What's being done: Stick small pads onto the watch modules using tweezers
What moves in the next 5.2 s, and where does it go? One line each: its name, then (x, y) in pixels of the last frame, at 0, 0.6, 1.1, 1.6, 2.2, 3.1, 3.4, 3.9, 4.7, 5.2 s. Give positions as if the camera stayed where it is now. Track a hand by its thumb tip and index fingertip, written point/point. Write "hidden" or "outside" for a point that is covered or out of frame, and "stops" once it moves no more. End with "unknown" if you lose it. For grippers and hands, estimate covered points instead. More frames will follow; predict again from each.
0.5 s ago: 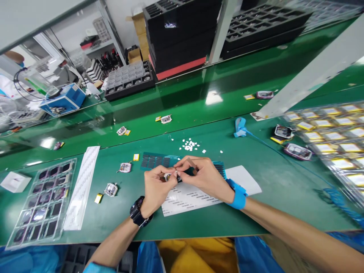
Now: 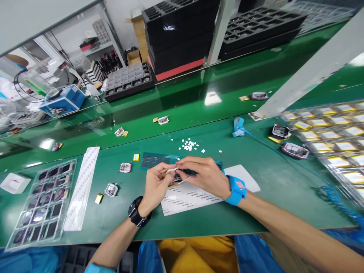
white watch module: (175, 175) (170, 184) (173, 185) (167, 176) (163, 166) (168, 166) (167, 166) (167, 166) (152, 157) (152, 156)
metal tweezers: hidden (196, 172) (191, 174) (192, 166) (195, 158) (202, 159) (201, 161) (201, 160) (179, 148) (179, 147)
left hand: (179, 170)/(178, 169) (176, 181)/(174, 180) (174, 180)/(174, 181) (170, 178)/(174, 175) (168, 162)/(163, 160) (167, 163)/(168, 154) (166, 162)/(167, 154) (170, 165)/(168, 155) (157, 156)/(150, 149) (157, 155)/(151, 149)
right hand: (179, 169)/(175, 172) (182, 178)/(185, 184) (177, 187)/(182, 186) (183, 177)/(188, 174) (180, 163)/(185, 161) (179, 164)/(186, 163) (178, 164)/(187, 165) (177, 165)/(185, 166) (166, 154)/(168, 154) (166, 153)/(170, 155)

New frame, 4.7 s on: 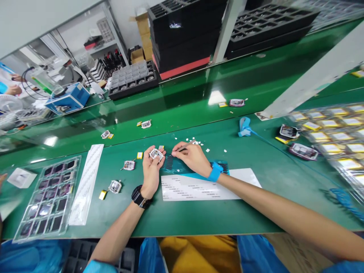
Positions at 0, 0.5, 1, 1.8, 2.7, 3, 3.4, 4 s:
white watch module: (156, 155) (156, 155) (158, 154) (157, 154) (173, 165) (173, 166) (173, 164) (171, 164)
metal tweezers: (184, 147) (183, 145) (183, 145) (186, 146) (189, 154) (189, 155) (194, 154) (198, 154)
white printed adhesive sheet: (210, 186) (210, 186) (202, 216) stops
blue film sheet with black pads: (187, 168) (187, 168) (191, 177) stops
left hand: (161, 154)/(154, 147) (161, 153)/(155, 147) (161, 154)/(156, 147) (161, 153)/(156, 146) (170, 155)/(179, 154) (170, 156)/(179, 155) (179, 170)/(178, 153) (177, 167)/(176, 152)
right hand: (170, 152)/(173, 153) (170, 152)/(174, 153) (170, 153)/(175, 155) (173, 151)/(177, 153) (177, 163)/(178, 167) (177, 164)/(177, 167) (178, 162)/(178, 165) (180, 163)/(181, 165)

